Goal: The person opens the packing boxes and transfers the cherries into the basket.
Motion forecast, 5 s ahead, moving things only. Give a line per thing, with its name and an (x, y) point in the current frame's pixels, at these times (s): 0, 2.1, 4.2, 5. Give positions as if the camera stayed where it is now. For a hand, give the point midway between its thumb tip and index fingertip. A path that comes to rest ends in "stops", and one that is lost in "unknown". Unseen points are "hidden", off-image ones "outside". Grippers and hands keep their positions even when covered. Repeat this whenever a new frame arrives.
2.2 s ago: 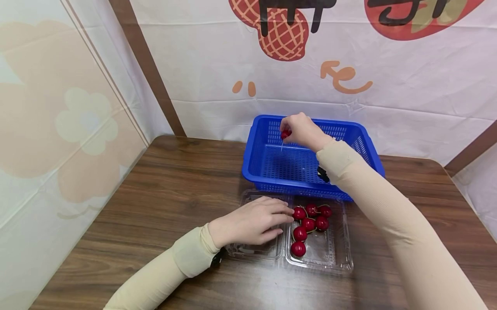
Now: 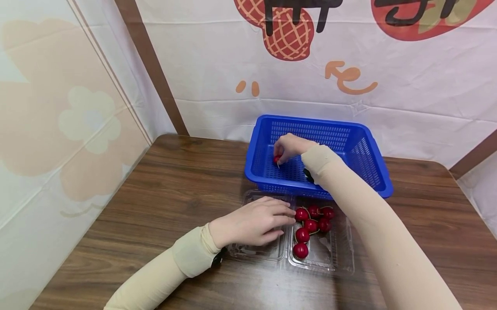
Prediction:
right hand: (266, 160) (261, 160) (285, 152) (299, 164)

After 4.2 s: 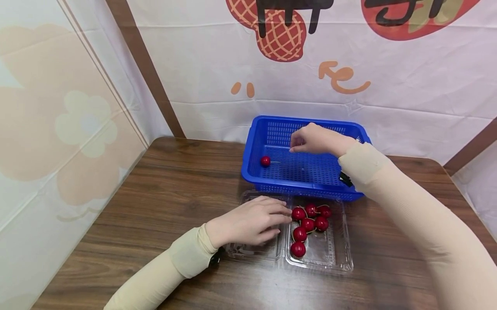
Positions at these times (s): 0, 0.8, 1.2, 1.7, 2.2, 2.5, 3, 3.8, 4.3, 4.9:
right hand: (281, 152) (294, 163) (301, 170) (308, 184) (313, 214) (311, 225) (307, 226) stops

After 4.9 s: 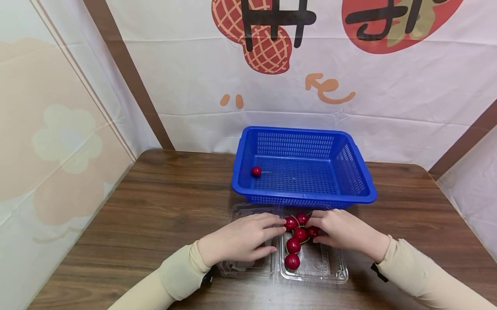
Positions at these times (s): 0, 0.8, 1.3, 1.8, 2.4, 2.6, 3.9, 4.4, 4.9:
red cherry with stem: (313, 232) (318, 225) (325, 221) (329, 218) (330, 206) (329, 202) (315, 173) (308, 165) (300, 158)
right hand: (299, 234) (306, 228) (310, 225) (313, 221) (314, 210) (313, 205) (300, 177) (293, 170) (286, 164)

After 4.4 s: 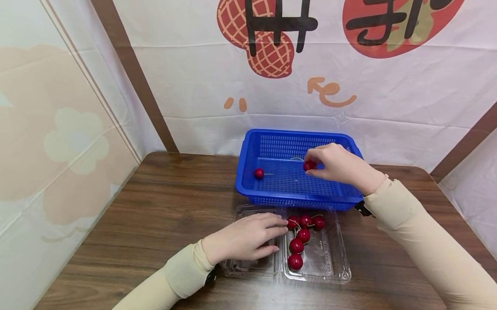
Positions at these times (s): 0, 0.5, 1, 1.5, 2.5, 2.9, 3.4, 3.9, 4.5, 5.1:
red cherry with stem: (310, 166) (302, 160) (295, 157) (289, 156) (280, 156) (280, 157) (276, 162) (273, 167) (271, 169) (269, 173)
right hand: (296, 171) (288, 165) (282, 162) (275, 160) (268, 160) (267, 160) (263, 165) (260, 168) (258, 172) (257, 174)

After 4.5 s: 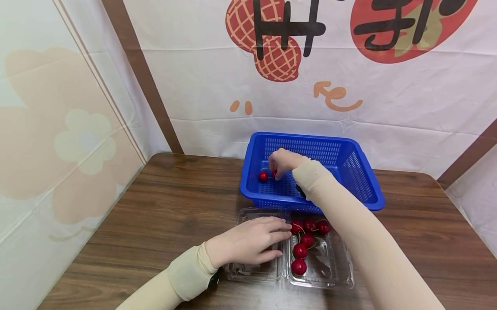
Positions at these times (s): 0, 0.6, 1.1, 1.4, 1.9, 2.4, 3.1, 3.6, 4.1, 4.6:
red cherry with stem: (263, 177) (266, 181) (270, 187) (265, 184) stops
red cherry with stem: (276, 172) (274, 175) (276, 176) (279, 180) (273, 182) (271, 182) (272, 184) stops
right hand: (263, 174) (262, 177) (265, 178) (267, 181) (265, 185) (262, 185) (265, 183) (272, 173) (284, 168) (289, 166)

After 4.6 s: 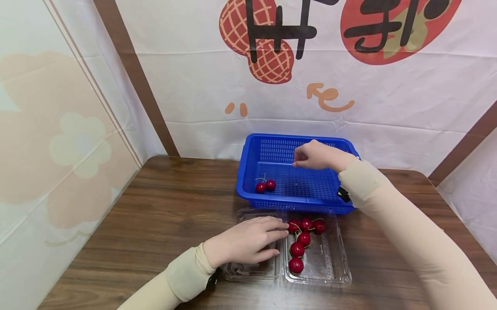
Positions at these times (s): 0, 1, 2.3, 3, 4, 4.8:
right hand: (284, 166) (297, 181) (301, 225) (293, 243) (288, 251) (289, 254)

